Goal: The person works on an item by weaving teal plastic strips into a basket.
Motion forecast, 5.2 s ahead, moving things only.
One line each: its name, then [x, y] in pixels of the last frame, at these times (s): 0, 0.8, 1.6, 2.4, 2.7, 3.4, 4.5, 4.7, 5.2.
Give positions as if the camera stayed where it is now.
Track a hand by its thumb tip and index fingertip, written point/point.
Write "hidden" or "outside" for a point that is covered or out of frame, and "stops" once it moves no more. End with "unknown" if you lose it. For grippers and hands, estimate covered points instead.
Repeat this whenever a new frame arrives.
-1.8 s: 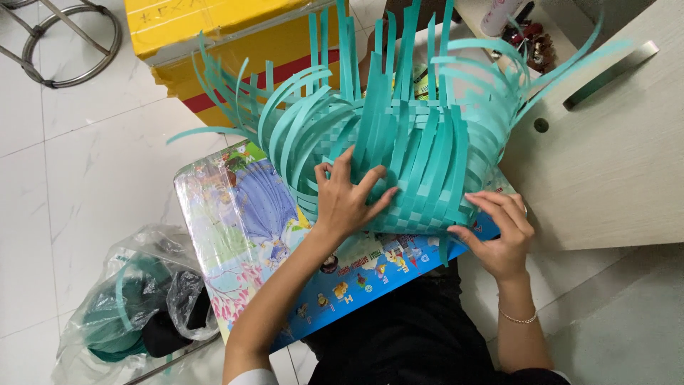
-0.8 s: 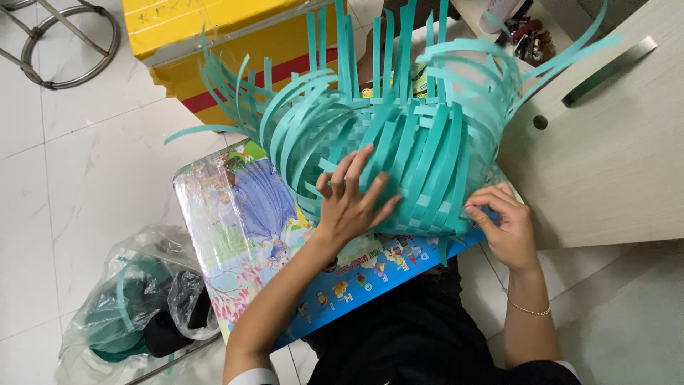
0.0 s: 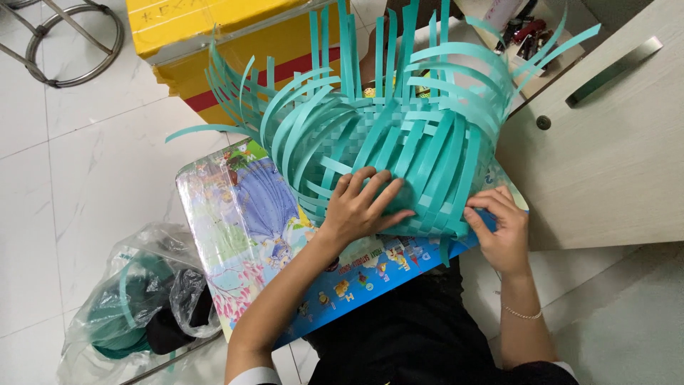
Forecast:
left hand: [413, 211]/[398, 183] [414, 208]/[392, 187] [414, 211]/[413, 175] [415, 212]/[398, 184] [417, 211]/[397, 185] [415, 212]/[395, 189] stops
right hand: [463, 205]/[464, 210] [461, 213]/[465, 205] [457, 222]/[467, 199] [460, 220]/[466, 202] [495, 200]/[496, 190] [452, 224]/[466, 181] [466, 198]/[462, 196] [481, 192]/[474, 187] [518, 202]/[511, 206]

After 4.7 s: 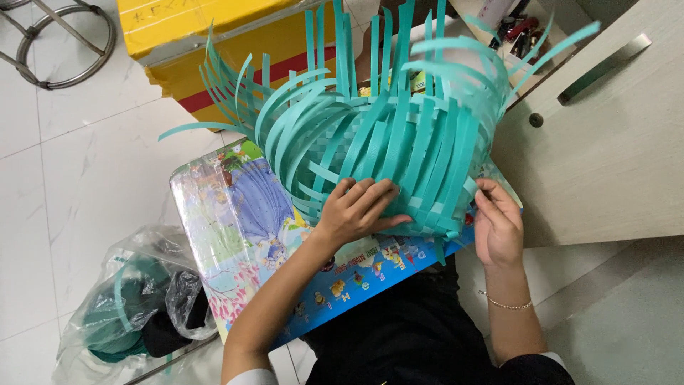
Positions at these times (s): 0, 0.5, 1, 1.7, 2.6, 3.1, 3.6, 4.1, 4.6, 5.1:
left hand: [410, 217]/[394, 191] [409, 217]/[394, 191] [409, 217]/[395, 193] [409, 222]/[390, 200] [443, 185]/[446, 172] [438, 183]/[454, 167] [437, 185]/[451, 173] [445, 193]/[448, 180] [453, 193]/[457, 195] [422, 174]/[434, 162]
right hand: [477, 191]/[470, 186] [514, 200]/[507, 205] [539, 206]/[525, 212] [509, 190]/[499, 190] [474, 173]/[476, 178] [468, 180]/[477, 185] [466, 178]/[474, 185] [469, 180]/[475, 188] [481, 173]/[485, 178] [474, 180]/[460, 187]

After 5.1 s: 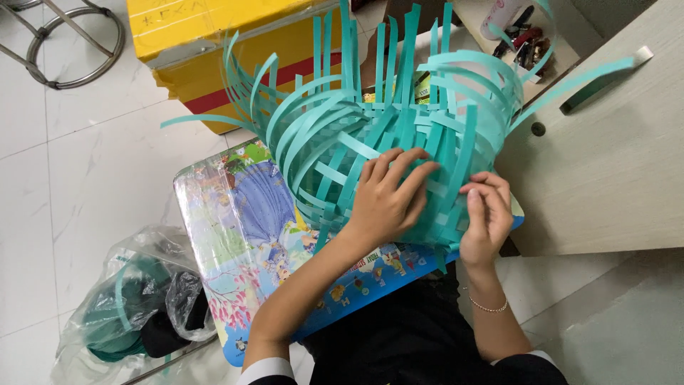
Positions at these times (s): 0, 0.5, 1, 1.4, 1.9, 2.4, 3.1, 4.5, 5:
left hand: [422, 180]/[434, 169] [427, 200]/[421, 201] [399, 179]/[414, 185] [420, 183]/[407, 161] [419, 176]/[431, 166] [431, 196]/[443, 197] [423, 181]/[426, 176] [410, 174]/[420, 162] [406, 168]/[420, 141]
right hand: [473, 188]/[460, 194] [475, 189]/[457, 209] [421, 203]/[432, 179] [445, 197]/[448, 200] [447, 198]/[447, 201] [444, 182]/[450, 172] [445, 193]/[449, 178] [415, 207]/[420, 207] [421, 209]/[425, 210]

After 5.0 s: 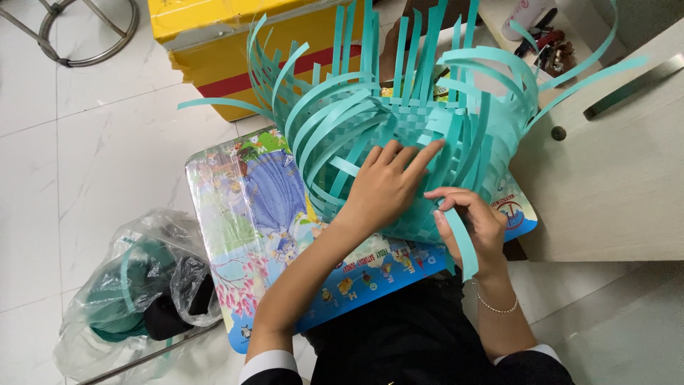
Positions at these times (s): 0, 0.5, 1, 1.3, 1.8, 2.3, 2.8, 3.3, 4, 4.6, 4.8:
left hand: [424, 167]/[441, 140] [425, 196]/[437, 190] [417, 169]/[426, 173] [414, 162]/[419, 174] [421, 165]/[415, 170] [371, 188]/[369, 163] [353, 185]/[365, 157] [361, 186]/[376, 159] [380, 185]/[380, 163] [402, 176]/[404, 159] [411, 171]/[404, 154]
right hand: [438, 210]/[441, 212] [446, 189]/[444, 180] [425, 187]/[424, 181] [418, 196]/[419, 194] [418, 197]/[417, 198] [422, 191]/[428, 171] [390, 213]/[396, 184] [387, 220]/[398, 195] [386, 217]/[400, 196] [422, 177]/[418, 179] [425, 177]/[418, 179]

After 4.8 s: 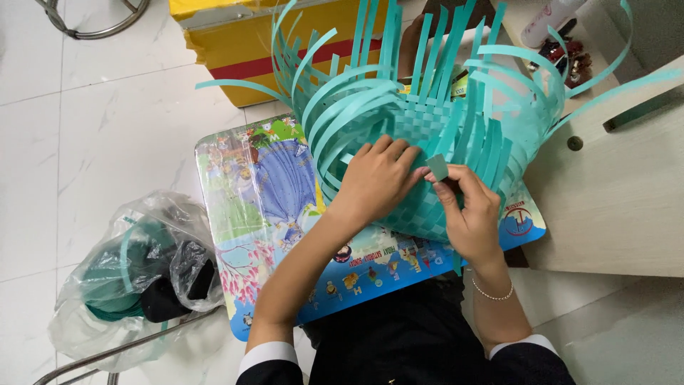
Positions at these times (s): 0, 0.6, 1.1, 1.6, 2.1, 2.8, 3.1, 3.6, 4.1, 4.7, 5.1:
left hand: [423, 171]/[417, 153] [420, 182]/[434, 138] [415, 176]/[424, 126] [420, 191]/[423, 179] [410, 167]/[413, 162] [422, 175]/[416, 98] [416, 164]/[421, 132] [399, 182]/[402, 166] [387, 173]/[393, 170] [379, 177]/[390, 170] [379, 174]/[390, 171]
right hand: [439, 178]/[431, 179] [443, 183]/[434, 187] [451, 174]/[440, 182] [447, 170]/[438, 171] [441, 172]/[437, 162] [438, 179]/[440, 183] [435, 182]/[434, 185] [416, 196]/[436, 179] [439, 222]/[477, 187] [438, 221]/[474, 192] [522, 210]/[526, 188]

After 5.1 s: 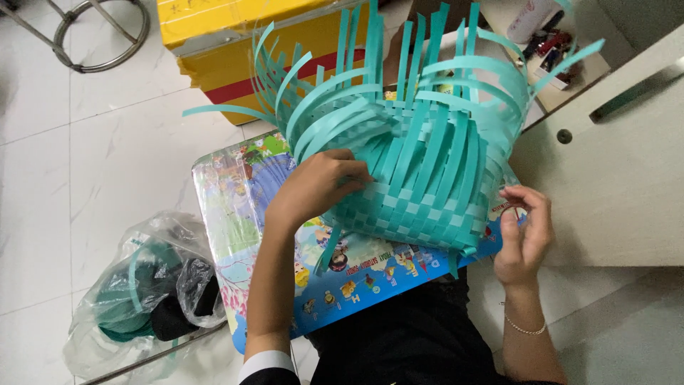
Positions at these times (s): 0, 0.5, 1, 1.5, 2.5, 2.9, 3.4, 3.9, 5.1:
left hand: [359, 187]/[369, 184] [367, 186]/[373, 179] [372, 192]/[375, 188] [374, 186]/[377, 179] [376, 196]/[381, 193] [374, 206]/[372, 202] [377, 193]/[377, 184] [376, 199]/[379, 195] [379, 206]/[373, 204]
right hand: [501, 213]/[505, 191] [449, 241]/[477, 202] [453, 237]/[474, 209] [389, 203]/[380, 185] [376, 217]/[379, 217] [387, 213]/[392, 217] [388, 213]/[393, 215] [390, 206]/[395, 206] [389, 214]/[404, 200]

